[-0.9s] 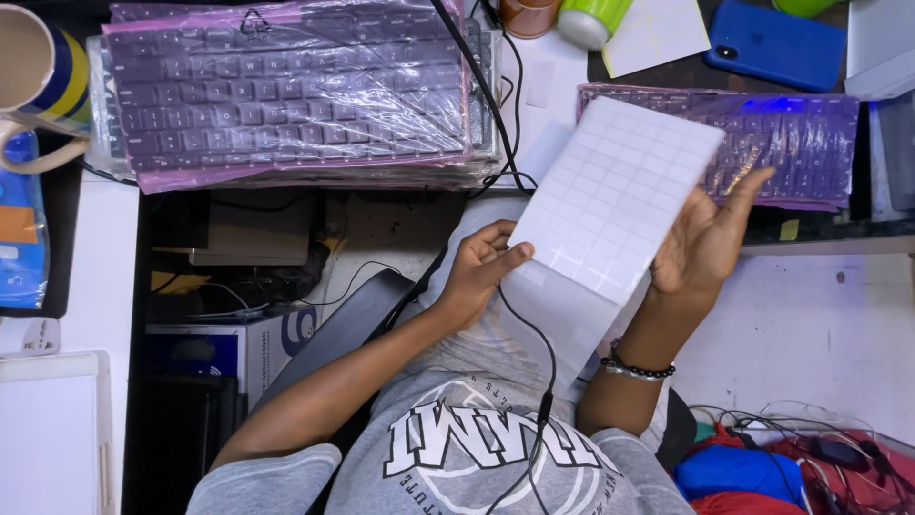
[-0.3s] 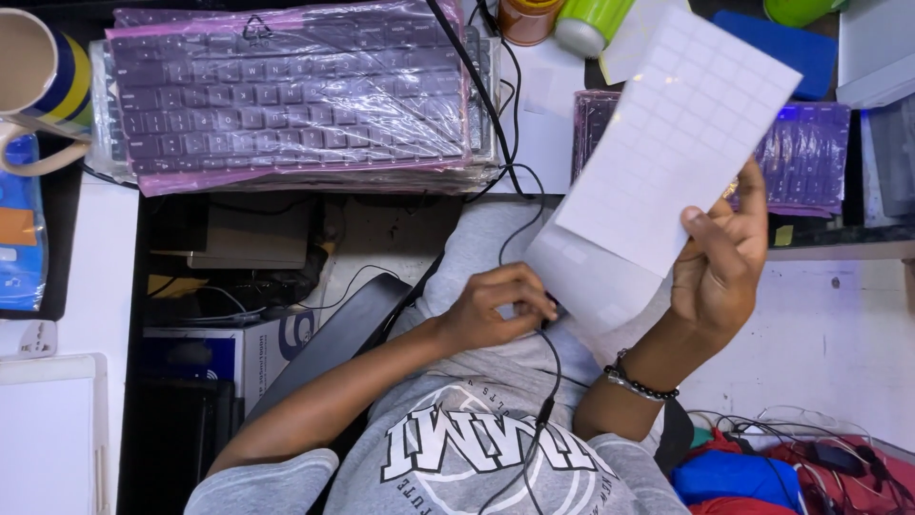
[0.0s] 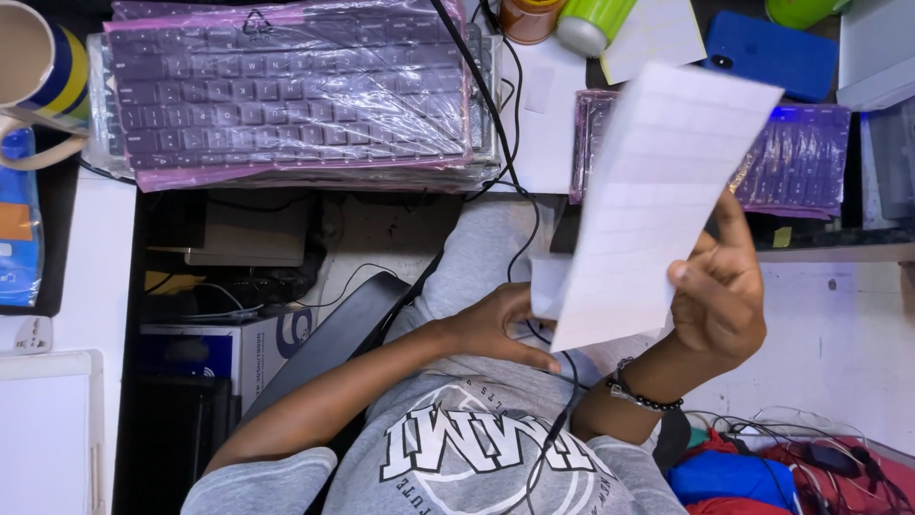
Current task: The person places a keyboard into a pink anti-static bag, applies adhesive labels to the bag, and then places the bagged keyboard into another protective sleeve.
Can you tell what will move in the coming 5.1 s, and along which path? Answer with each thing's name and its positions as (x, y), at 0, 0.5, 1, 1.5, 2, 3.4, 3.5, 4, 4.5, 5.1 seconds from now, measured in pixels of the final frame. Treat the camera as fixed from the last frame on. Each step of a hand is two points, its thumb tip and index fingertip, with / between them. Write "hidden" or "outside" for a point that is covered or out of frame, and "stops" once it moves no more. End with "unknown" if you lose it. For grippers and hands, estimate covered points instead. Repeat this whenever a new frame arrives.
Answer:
white adhesive label sheet: (655, 207) (578, 228) (586, 229) (556, 258) (689, 146) (721, 57) stops
keyboard in pink anti-static bag: (289, 93) (289, 93) (289, 93) (289, 93) (289, 93) (289, 93) (289, 93) (300, 107) (7, 145) (309, 70)
left hand: (550, 375)/(578, 314) (553, 338)/(580, 298) (551, 314)/(573, 309) (555, 295)/(564, 296) (522, 269)/(525, 225) (464, 202)/(458, 159) (410, 186)/(352, 74) (230, 154)/(262, 101) outside (308, 191)/(249, 121)
right hand: (681, 269)/(710, 185) (631, 270)/(648, 195) (626, 286)/(637, 232) (610, 281)/(612, 252) (720, 181)/(750, 150) (762, 133)/(762, 114) (769, 136)/(766, 116) (810, 151)/(795, 128) (732, 158)/(727, 145) (544, 227)/(545, 178)

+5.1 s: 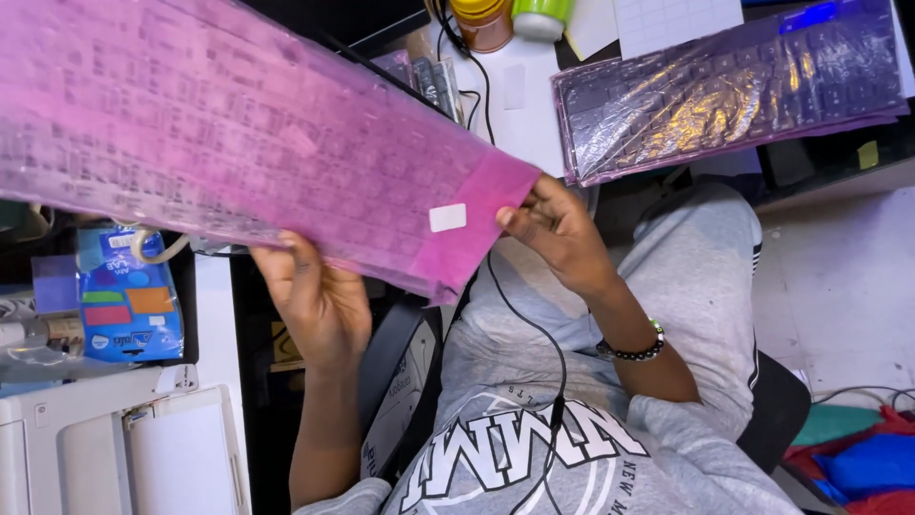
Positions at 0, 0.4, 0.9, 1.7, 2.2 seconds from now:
keyboard in pink anti-static bag: (243, 150) (575, 124) (736, 103) (742, 96) (722, 84)
left hand: (282, 232)/(241, 193) (422, 223)/(370, 161) (572, 147)/(557, 108) (588, 131)/(605, 91) (587, 136)/(593, 116)
right hand: (504, 214)/(498, 169) (756, 105)/(754, 76) outside (700, 162)/(710, 139) (663, 145)/(671, 144)

